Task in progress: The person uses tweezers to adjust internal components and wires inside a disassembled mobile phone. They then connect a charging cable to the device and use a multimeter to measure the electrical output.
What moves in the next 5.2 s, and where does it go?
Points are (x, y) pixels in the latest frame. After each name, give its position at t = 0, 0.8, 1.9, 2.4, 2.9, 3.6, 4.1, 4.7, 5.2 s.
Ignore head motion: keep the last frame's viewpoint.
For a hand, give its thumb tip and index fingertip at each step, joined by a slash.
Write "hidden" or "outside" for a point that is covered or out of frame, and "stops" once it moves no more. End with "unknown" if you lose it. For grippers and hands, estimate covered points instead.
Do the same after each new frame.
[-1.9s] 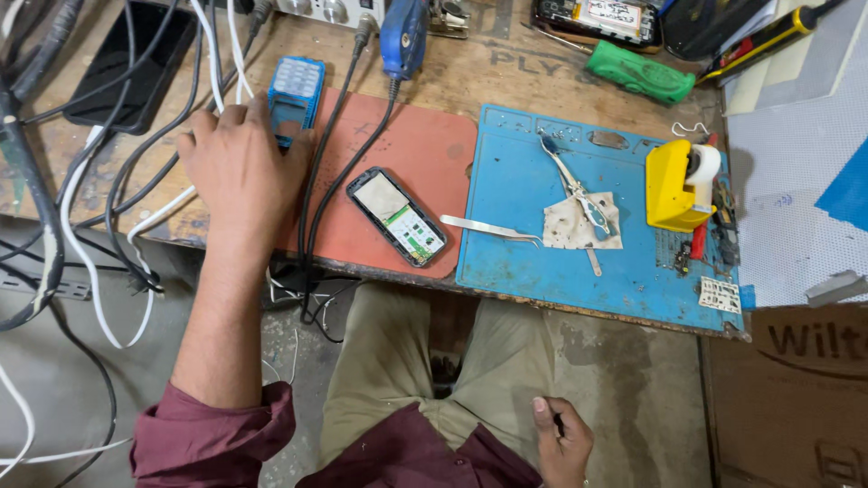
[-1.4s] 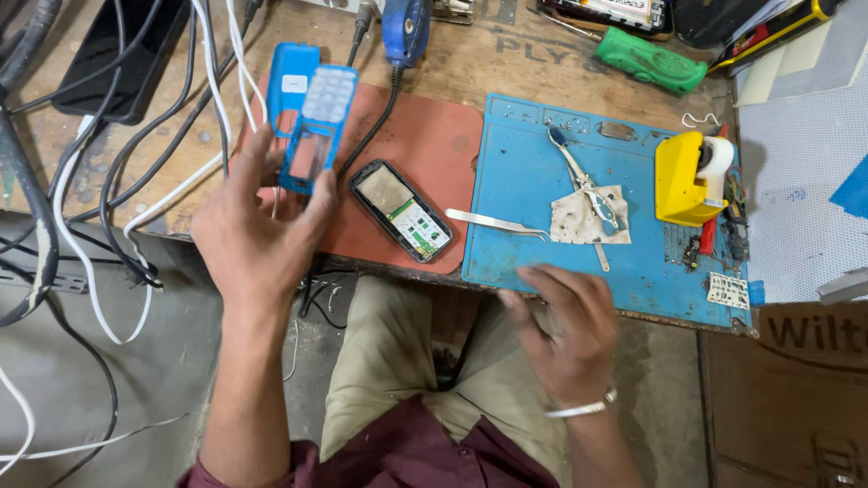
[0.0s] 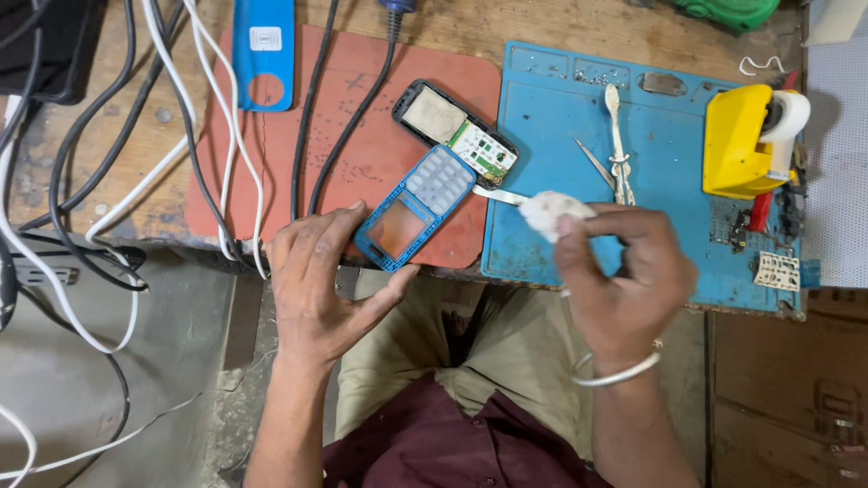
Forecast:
blue phone front cover with keypad: (415, 207) (407, 204) (415, 203) (433, 251) (501, 241) (453, 128) (395, 210) (408, 226) (441, 224)
black phone body: (456, 131) (456, 131) (456, 131) (456, 131) (456, 131) (450, 128) (389, 213) (408, 219) (441, 221)
white cleaning cloth: (553, 213) (405, 197) (396, 232) (585, 108) stops
left hand: (408, 266)/(357, 208) (402, 269)/(350, 204) (397, 267)/(339, 196) (398, 295)/(333, 218) (416, 254)/(384, 185) (397, 198)/(383, 160) (304, 147)/(366, 168) (314, 142)/(340, 193) (405, 135)/(379, 194)
right hand: (563, 216)/(587, 217) (408, 232)/(397, 216) (408, 258)/(390, 238) (621, 189)/(638, 153) (589, 255)/(515, 221) (466, 180)/(470, 128) (419, 243)/(408, 208) (418, 246)/(427, 216) (442, 230)/(436, 201)

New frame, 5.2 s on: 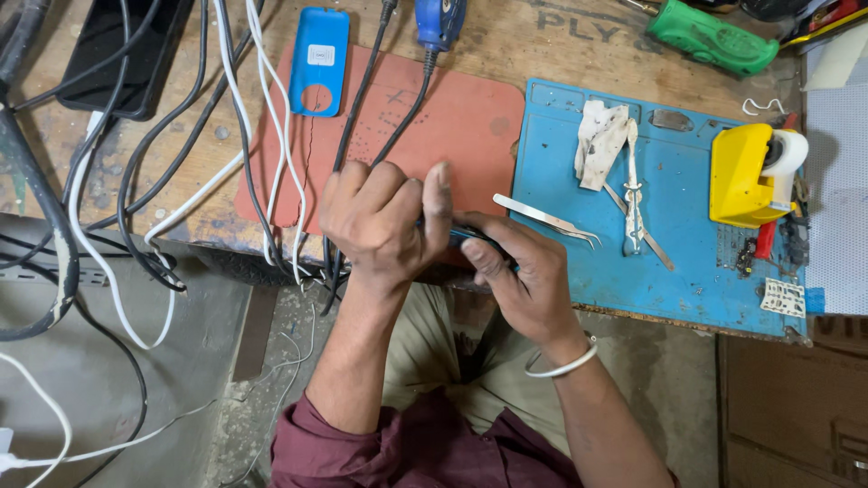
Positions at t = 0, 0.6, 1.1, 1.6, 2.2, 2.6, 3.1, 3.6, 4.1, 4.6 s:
blue phone front cover with keypad: (468, 240) (461, 237) hidden hidden (434, 268) hidden hidden hidden hidden hidden
black phone body: (468, 237) (461, 230) (464, 219) (456, 242) (431, 259) (374, 244) (224, 322) (216, 393) (273, 337) (267, 327)
white charging cable: hidden hidden hidden hidden hidden hidden (346, 292) (372, 296) (402, 299) (367, 393)
left hand: (442, 158)/(415, 210) (405, 179)/(417, 203) (458, 257)/(447, 230) (440, 258)/(436, 236) (381, 265)/(395, 249) (371, 284)/(375, 235) (172, 378)/(157, 273) (194, 436)/(201, 312) (212, 334)/(286, 263) (193, 327)/(255, 263)
right hand: (468, 246)/(462, 220) (520, 241)/(489, 205) (471, 263)/(472, 230) (462, 254)/(457, 223) (471, 270)/(471, 234) (489, 288)/(504, 262) (352, 312)/(350, 305) (341, 293)/(339, 289) (426, 323)/(426, 318) (382, 397)/(364, 364)

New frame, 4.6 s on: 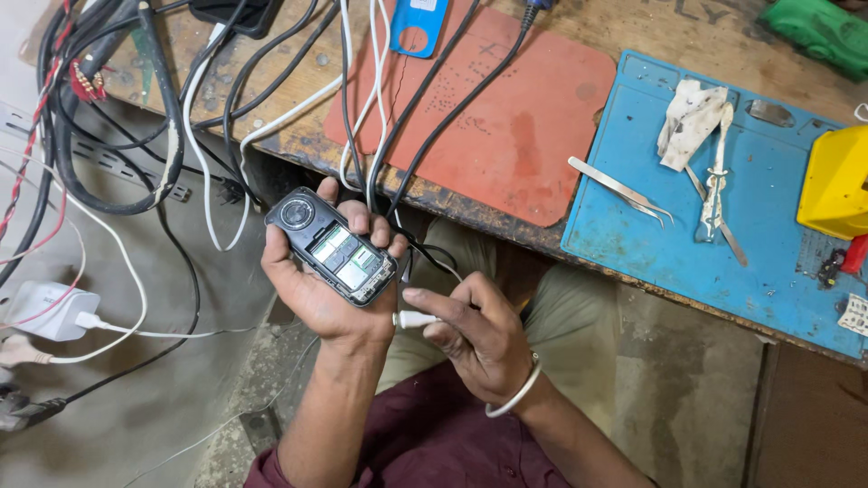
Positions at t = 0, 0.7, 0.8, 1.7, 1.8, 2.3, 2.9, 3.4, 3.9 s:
black phone body: (332, 247) (327, 244) (326, 246) (377, 239) (406, 237) (475, 279) (484, 287) (482, 189) (524, 163)
white charging cable: (418, 319) (427, 284) (426, 285) (472, 255) (499, 236) (518, 208) (509, 209) (458, 58) (493, 50)
left hand: (269, 231)/(332, 184) (262, 234)/(325, 175) (262, 236)/(324, 175) (326, 243)/(361, 180) (370, 246)/(383, 182) (477, 316)/(443, 252) (470, 329)/(448, 262) (508, 256)/(445, 195) (534, 234)/(499, 150)
right hand: (426, 333)/(416, 297) (426, 300)/(430, 275) (424, 302)/(430, 278) (477, 265)/(485, 245) (510, 244)/(515, 225) (552, 219)/(557, 189) (545, 215)/(546, 178) (544, 257)/(547, 211) (528, 248)/(549, 219)

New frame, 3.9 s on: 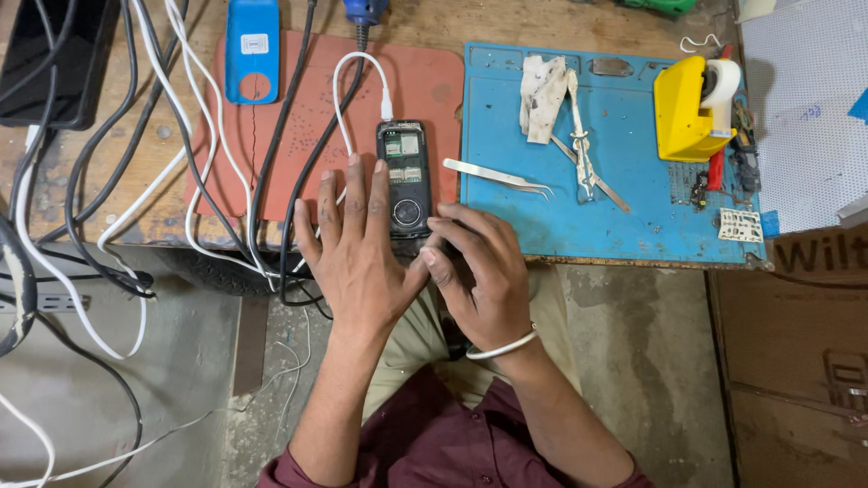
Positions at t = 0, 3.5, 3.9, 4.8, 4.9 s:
orange and black multimeter: hidden outside (469, 444) (521, 267) (516, 290)
red and black multimeter probe leads: hidden outside (413, 469) (454, 332) (408, 298)
right hand: (426, 254)/(436, 220) (478, 315)/(456, 223) (560, 369)/(475, 365) (563, 282)/(595, 233) (559, 290)/(578, 240)

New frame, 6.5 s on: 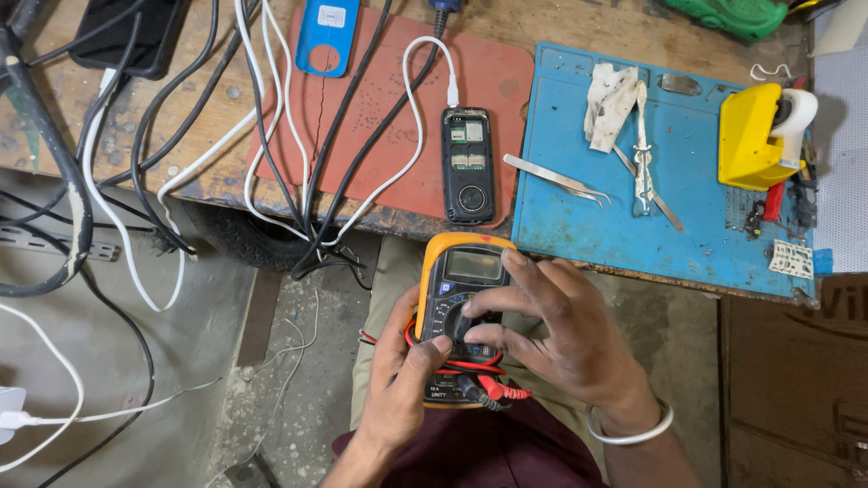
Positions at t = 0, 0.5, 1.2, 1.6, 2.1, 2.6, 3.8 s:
orange and black multimeter: (464, 320) (459, 315) (393, 142) (387, 123) (385, 132) (380, 130) (516, 156)
red and black multimeter probe leads: (454, 366) (450, 360) (483, 359) (483, 343) (452, 329) (485, 311) (513, 306)
left hand: (439, 343)/(439, 284) (438, 339)/(435, 281) (375, 172)/(375, 116) (359, 128)/(344, 92) (361, 125)/(338, 103) (346, 110)/(314, 77) (482, 149)/(457, 78)
right hand: (471, 342)/(512, 252) (465, 332)/(537, 234) (490, 405)/(463, 380) (495, 426)/(477, 383) (463, 386)/(455, 385) (540, 337)/(536, 321) (749, 157)/outside

